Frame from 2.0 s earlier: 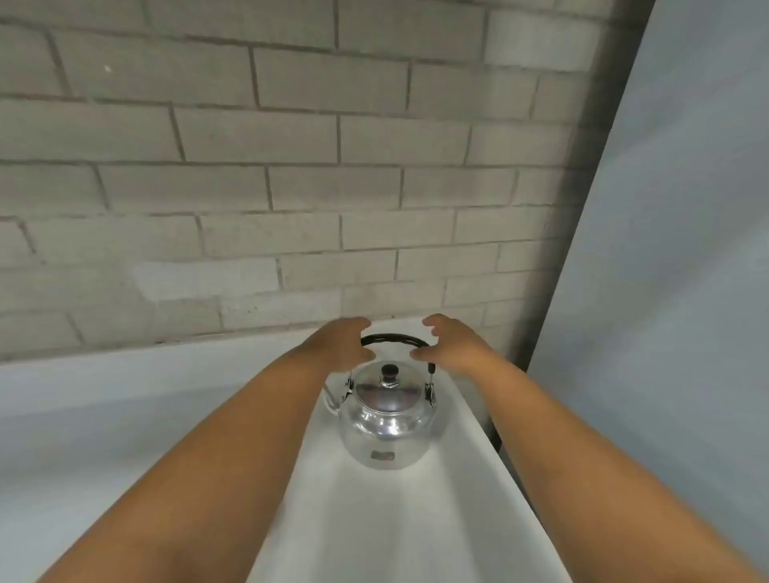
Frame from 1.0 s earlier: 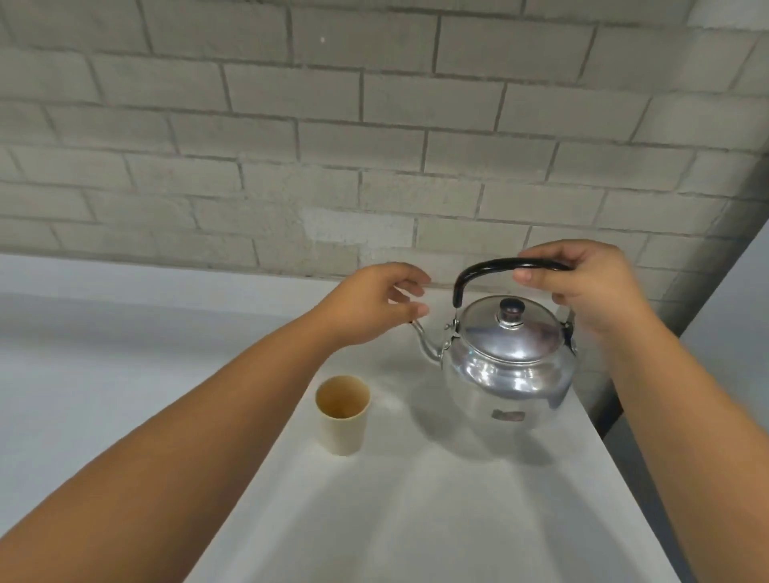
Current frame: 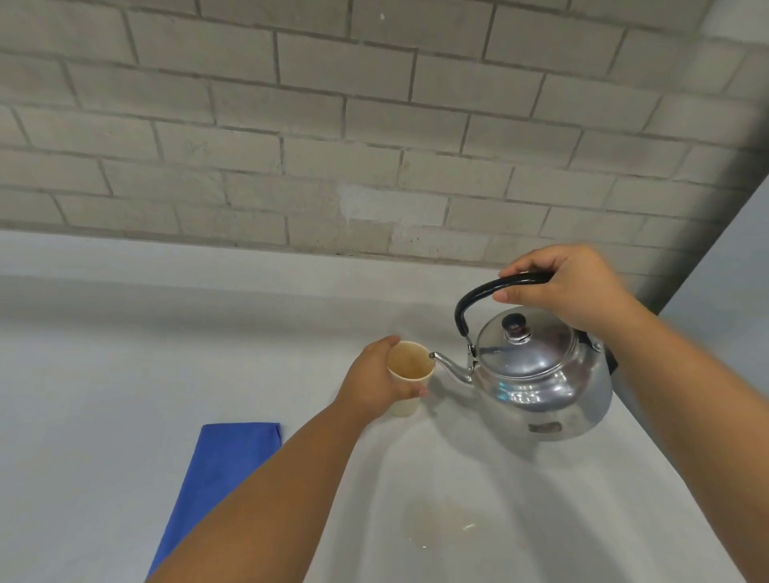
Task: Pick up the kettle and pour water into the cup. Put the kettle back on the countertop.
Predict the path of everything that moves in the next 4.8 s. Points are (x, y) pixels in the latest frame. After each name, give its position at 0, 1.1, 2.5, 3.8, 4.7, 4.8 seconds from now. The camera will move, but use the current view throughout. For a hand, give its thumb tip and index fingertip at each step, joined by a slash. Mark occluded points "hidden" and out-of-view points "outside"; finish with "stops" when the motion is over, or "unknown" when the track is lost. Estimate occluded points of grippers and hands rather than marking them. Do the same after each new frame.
silver kettle with black handle: (537, 374) (533, 372) (534, 373) (557, 338) (532, 325) (529, 327)
left hand: (430, 391)/(399, 336) (431, 392)/(399, 337) (431, 392)/(401, 338) (554, 270)/(546, 269) (538, 268)/(534, 268) (535, 267)/(532, 266)
right hand: (491, 298)/(498, 278) (472, 299)/(477, 283) (471, 299)/(475, 283) (585, 275)/(584, 255) (582, 269)/(562, 267) (578, 268)/(558, 262)

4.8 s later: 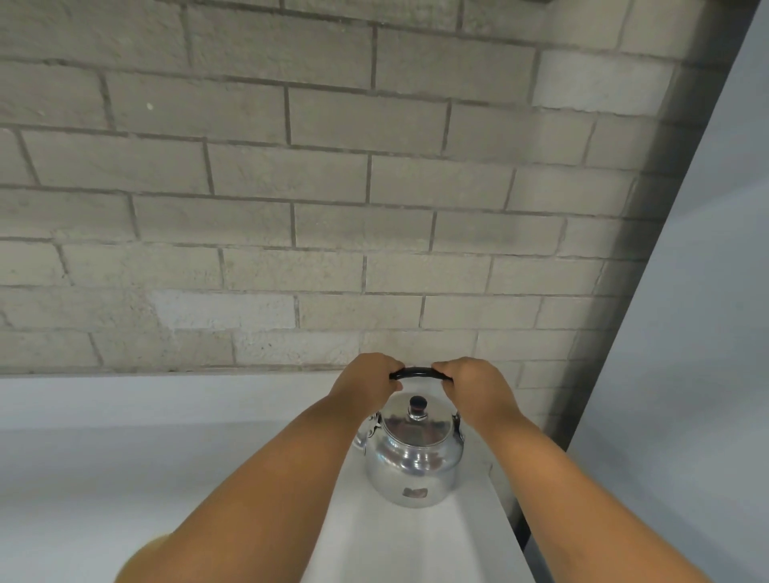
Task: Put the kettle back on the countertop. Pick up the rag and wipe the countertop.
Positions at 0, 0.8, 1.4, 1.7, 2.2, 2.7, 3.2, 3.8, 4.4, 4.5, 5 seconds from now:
left hand: (399, 380)/(401, 375) (181, 582)/(183, 577) outside outside outside outside outside outside outside outside outside
right hand: (453, 376)/(433, 367) (238, 491)/(220, 487) outside outside outside outside outside outside outside outside outside

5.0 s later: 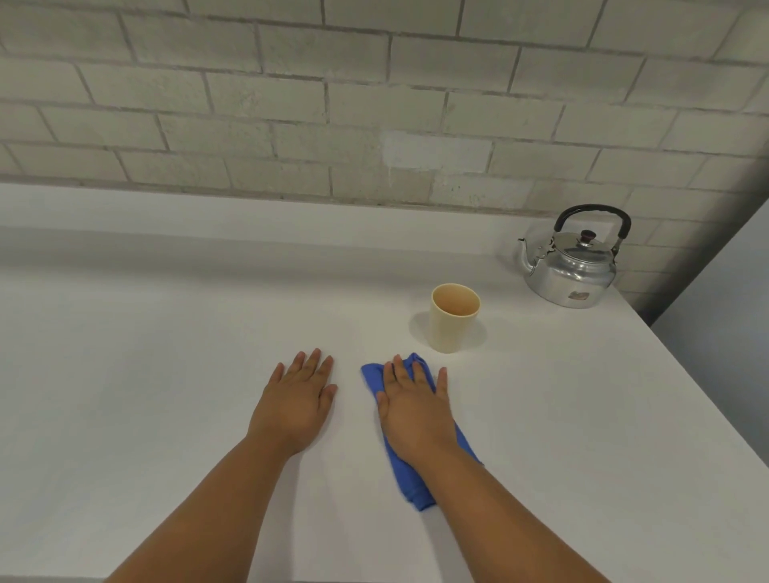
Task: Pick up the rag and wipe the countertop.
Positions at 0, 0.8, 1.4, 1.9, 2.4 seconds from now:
blue rag: (406, 435) (432, 433) (445, 429) (457, 401) (361, 380)
left hand: (330, 382)/(327, 351) (330, 381)/(328, 351) (379, 404)/(365, 372) (451, 442)/(428, 397) (344, 436)/(342, 428)
right hand: (382, 387)/(389, 357) (414, 374)/(414, 354) (425, 364)/(419, 362) (453, 337)/(452, 337) (359, 305)/(353, 303)

